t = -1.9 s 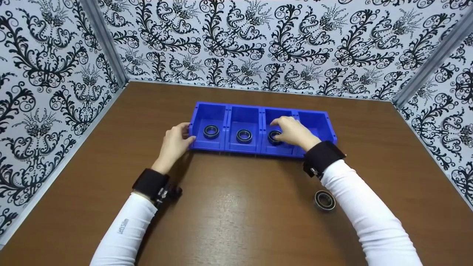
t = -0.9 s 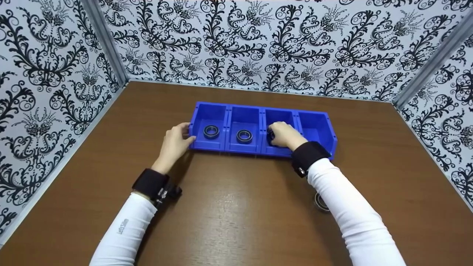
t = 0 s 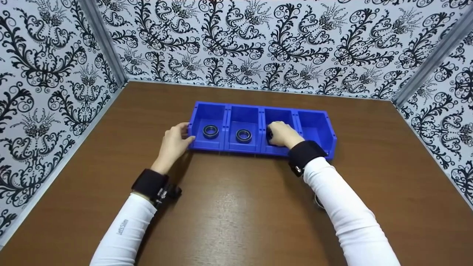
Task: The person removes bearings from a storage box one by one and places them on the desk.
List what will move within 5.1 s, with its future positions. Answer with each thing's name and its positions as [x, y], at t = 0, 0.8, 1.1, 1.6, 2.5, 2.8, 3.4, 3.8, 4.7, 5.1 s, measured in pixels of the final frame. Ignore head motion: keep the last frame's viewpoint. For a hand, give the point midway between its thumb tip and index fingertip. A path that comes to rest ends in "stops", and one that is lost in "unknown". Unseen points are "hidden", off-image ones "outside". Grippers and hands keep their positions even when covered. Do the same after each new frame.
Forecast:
black and silver ball bearing: [273, 134] [272, 134] [273, 133] [274, 132] [275, 131] [275, 130] [276, 129] [276, 127] [278, 124] [278, 124]
right hand: [274, 140] [273, 141] [273, 139] [274, 138] [272, 135] [272, 134] [272, 132] [272, 131] [273, 128] [274, 128]

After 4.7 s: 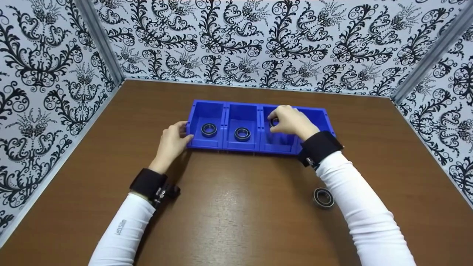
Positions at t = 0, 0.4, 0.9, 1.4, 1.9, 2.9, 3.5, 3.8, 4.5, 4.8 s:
black and silver ball bearing: [276, 122] [276, 121] [277, 121] [278, 121] [279, 122] [279, 128] [279, 134] [279, 138] [281, 148] [281, 153]
right hand: [272, 126] [272, 125] [273, 125] [273, 125] [274, 126] [274, 131] [276, 141] [276, 145] [278, 153] [279, 158]

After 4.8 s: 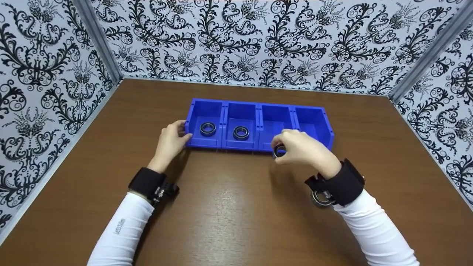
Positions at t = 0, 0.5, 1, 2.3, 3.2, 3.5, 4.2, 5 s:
black and silver ball bearing: [280, 151] [280, 159] [280, 167] [277, 187] [276, 192] stops
right hand: [278, 157] [277, 166] [277, 174] [276, 193] [276, 198] stops

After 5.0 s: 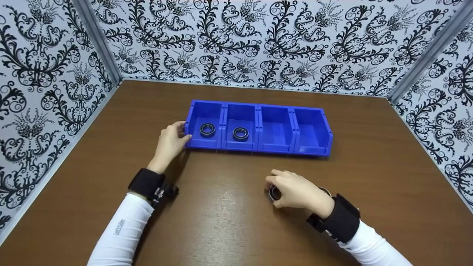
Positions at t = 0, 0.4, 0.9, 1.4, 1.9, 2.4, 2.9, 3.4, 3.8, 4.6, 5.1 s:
right hand: [275, 199] [275, 199] [275, 199] [275, 198] [276, 191] [281, 175] [293, 159] [308, 149] [320, 142] [332, 138] [330, 139]

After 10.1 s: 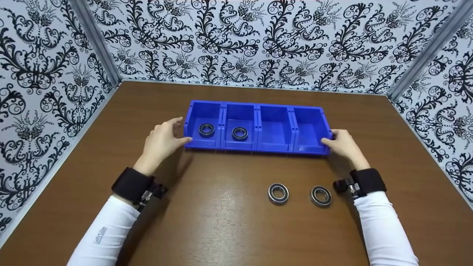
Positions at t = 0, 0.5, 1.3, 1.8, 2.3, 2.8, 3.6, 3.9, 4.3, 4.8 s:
left hand: [188, 130] [192, 129] [210, 128] [224, 128] [233, 129] [242, 130] [246, 132] stops

